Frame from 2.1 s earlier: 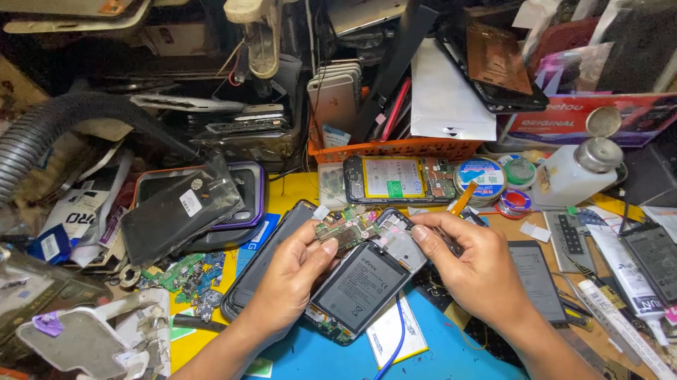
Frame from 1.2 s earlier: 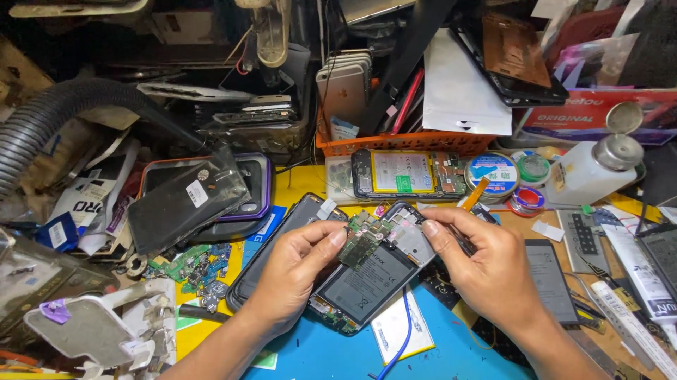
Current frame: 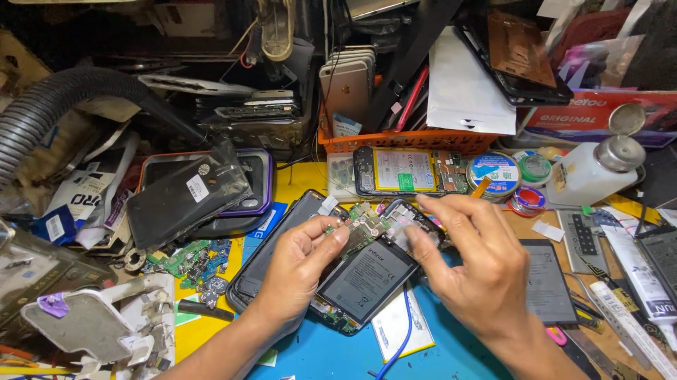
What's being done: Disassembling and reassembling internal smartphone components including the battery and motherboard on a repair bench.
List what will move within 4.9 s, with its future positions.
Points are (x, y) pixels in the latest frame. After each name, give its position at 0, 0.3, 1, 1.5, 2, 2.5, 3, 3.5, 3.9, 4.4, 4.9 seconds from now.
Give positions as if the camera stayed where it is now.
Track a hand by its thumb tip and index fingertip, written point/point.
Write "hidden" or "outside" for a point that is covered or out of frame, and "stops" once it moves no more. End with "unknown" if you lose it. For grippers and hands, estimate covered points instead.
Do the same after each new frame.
green phone motherboard: (357, 227) (355, 227) (346, 221) (349, 222) (348, 222) (342, 224) (341, 230) (343, 229) stops
left hand: (344, 232)/(353, 234) (343, 232)/(345, 237) (331, 223)/(342, 216) (337, 238)/(344, 213) (338, 238)/(347, 220) (332, 223)/(335, 240) (328, 222)/(343, 227) (329, 221)/(348, 225) (338, 229)/(353, 231) (336, 235)/(349, 243) (338, 237)/(349, 237)
right hand: (411, 228)/(422, 198) (427, 223)/(421, 210) (428, 225)/(422, 213) (428, 226)/(422, 213) (428, 226)/(422, 216) (426, 228)/(422, 217) stops

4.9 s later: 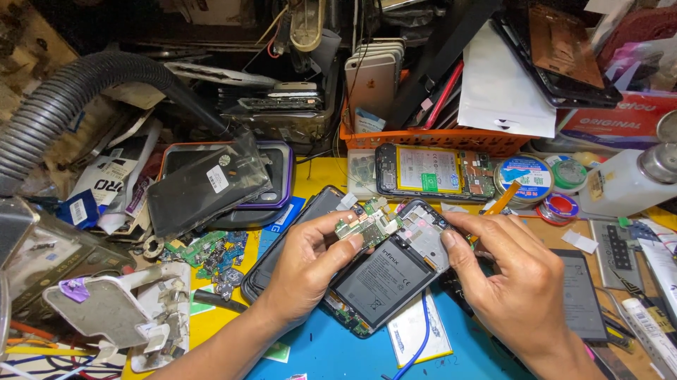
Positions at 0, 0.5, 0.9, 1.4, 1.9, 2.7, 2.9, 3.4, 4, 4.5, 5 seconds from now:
green phone motherboard: (367, 225) (367, 227) (368, 228) (369, 230) (361, 225) (361, 227) (364, 229) (403, 237) (419, 230) stops
left hand: (359, 237)/(370, 237) (357, 230)/(371, 242) (361, 236)/(377, 227) (360, 236)/(377, 226) (354, 235)/(363, 224) (357, 236)/(364, 223) (361, 242)/(364, 221) (366, 247)/(380, 224) (380, 253)/(379, 211) (386, 260)/(382, 210) (372, 246)/(383, 214)
right hand: (450, 234)/(447, 220) (413, 257)/(433, 208) (413, 257)/(428, 212) (404, 263)/(420, 213) (434, 245)/(439, 207) (423, 246)/(434, 207) (365, 283)/(392, 237) (414, 261)/(410, 239) (449, 237)/(454, 214) (448, 241)/(445, 223) (427, 254)/(436, 219)

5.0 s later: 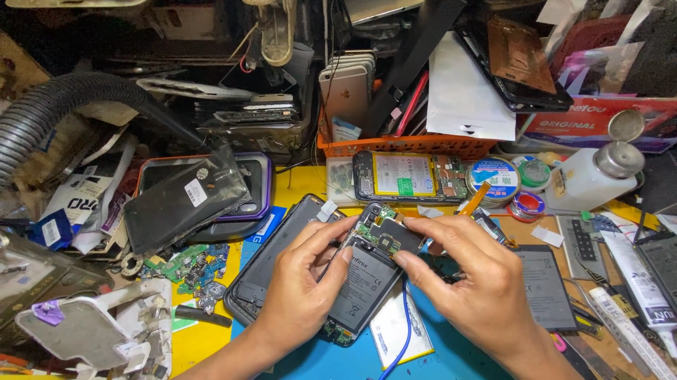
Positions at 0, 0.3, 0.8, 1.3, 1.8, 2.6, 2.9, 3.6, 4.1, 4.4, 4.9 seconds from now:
green phone motherboard: (387, 233) (386, 233) (384, 233) (376, 231) (382, 234) (378, 233) (380, 233) (382, 235) (388, 241) (373, 236) (382, 251)
left hand: (349, 251)/(359, 219) (346, 249)/(358, 220) (349, 250)/(357, 219) (350, 248)/(352, 220) (352, 251)/(355, 219) (348, 250)/(353, 219) (348, 250)/(353, 220) (351, 253)/(355, 225) (358, 264)/(362, 231) (345, 248)/(351, 225) (348, 260)/(357, 239)
right hand: (401, 256)/(408, 222) (397, 262)/(404, 224) (397, 261)/(403, 224) (396, 258)/(398, 219) (405, 262)/(406, 225) (419, 253)/(404, 220) (411, 249)/(412, 221) (403, 257)/(417, 234) (405, 254)/(422, 239) (409, 251)/(422, 232) (413, 260)/(414, 244)

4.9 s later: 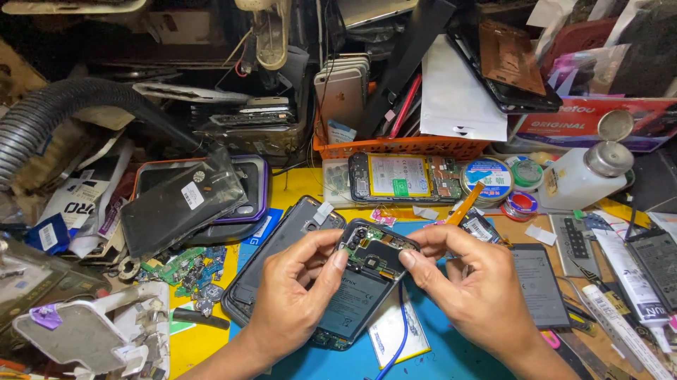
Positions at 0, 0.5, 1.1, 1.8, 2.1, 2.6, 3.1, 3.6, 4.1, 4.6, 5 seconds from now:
green phone motherboard: (378, 250) (380, 264) (376, 248) (384, 229) (386, 240) (369, 237) (340, 222) (326, 232) (337, 242) (352, 252) (350, 251)
opened phone body with Infinix battery: (358, 286) (362, 295) (360, 286) (394, 278) (397, 287) (387, 284) (379, 236) (372, 210) (374, 209) (388, 213) (390, 211)
left hand: (344, 259)/(353, 239) (357, 274)/(365, 258) (350, 258)/(365, 242) (383, 238)/(392, 232) (384, 253)/(389, 248) (364, 250)/(365, 251) (340, 225)/(342, 217) (326, 216)/(339, 206) (337, 229)/(335, 228) (350, 243)/(349, 239) (347, 239)/(349, 233)
right hand: (407, 259)/(409, 243) (407, 258)/(407, 255) (408, 252)/(400, 235) (393, 214)/(394, 208) (392, 226)/(391, 220) (387, 235)/(385, 195) (389, 273)/(389, 196) (406, 237)/(406, 213) (415, 226)/(406, 206) (389, 250)/(390, 238) (391, 247)/(390, 239)

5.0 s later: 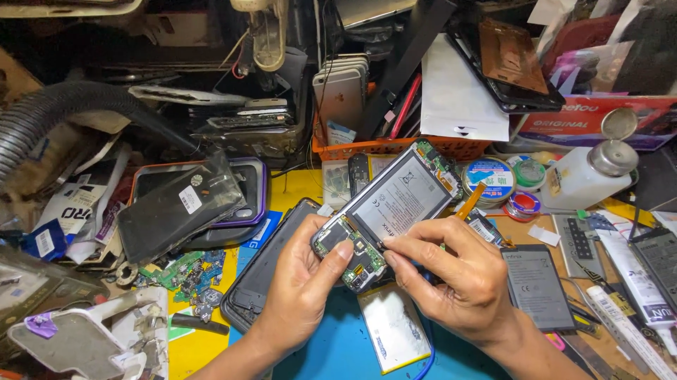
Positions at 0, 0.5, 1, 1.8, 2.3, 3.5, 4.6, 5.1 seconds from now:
green phone motherboard: (349, 254) (348, 254) (349, 253) (324, 238) (347, 207) (390, 243) (391, 237) (391, 237)
opened phone body with Infinix battery: (389, 214) (395, 211) (395, 212) (373, 244) (375, 242) (372, 288) (372, 301) (372, 301)
left hand: (346, 243)/(348, 237) (346, 247)/(346, 240) (346, 245)/(348, 236) (331, 227)/(346, 220) (360, 256)/(367, 230) (381, 269)/(365, 260) (357, 245)/(376, 253) (357, 244)/(373, 256)
right hand: (391, 251)/(390, 243) (394, 251)/(394, 242) (393, 251)/(392, 240) (379, 277)/(394, 205) (364, 279)/(400, 205) (404, 250)/(408, 241) (409, 242)/(406, 230) (409, 242)/(406, 230)

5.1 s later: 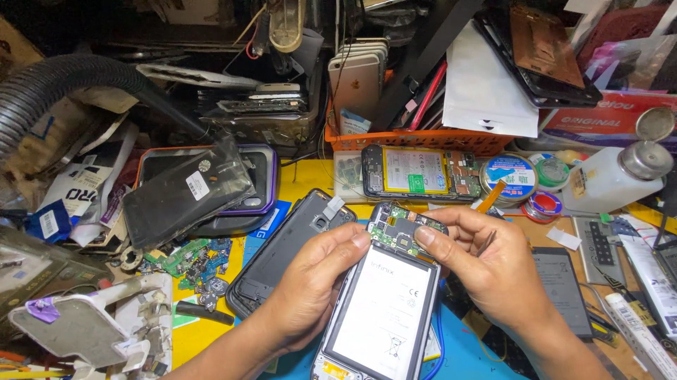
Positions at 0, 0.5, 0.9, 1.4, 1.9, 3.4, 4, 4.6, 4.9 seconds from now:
green phone motherboard: (405, 232) (405, 233) (405, 233) (402, 228) (374, 189) (392, 204) (410, 219) (367, 184) (357, 176)
opened phone body with Infinix battery: (383, 298) (382, 299) (381, 298) (384, 295) (378, 249) (389, 257) (401, 266) (375, 239) (365, 228)
left hand: (370, 238)/(386, 251) (368, 239)/(380, 238) (368, 238)/(381, 240) (366, 236)/(384, 242) (354, 224)/(367, 207) (364, 237)/(384, 219) (373, 244)/(396, 231) (343, 217)/(360, 208) (331, 209)/(349, 194)
right hand: (423, 238)/(420, 225) (421, 237)/(417, 231) (421, 235)/(416, 232) (427, 226)/(415, 216) (397, 257)/(391, 225) (404, 254)/(399, 234) (426, 241)/(455, 186) (406, 253)/(395, 224) (425, 237)/(425, 216)

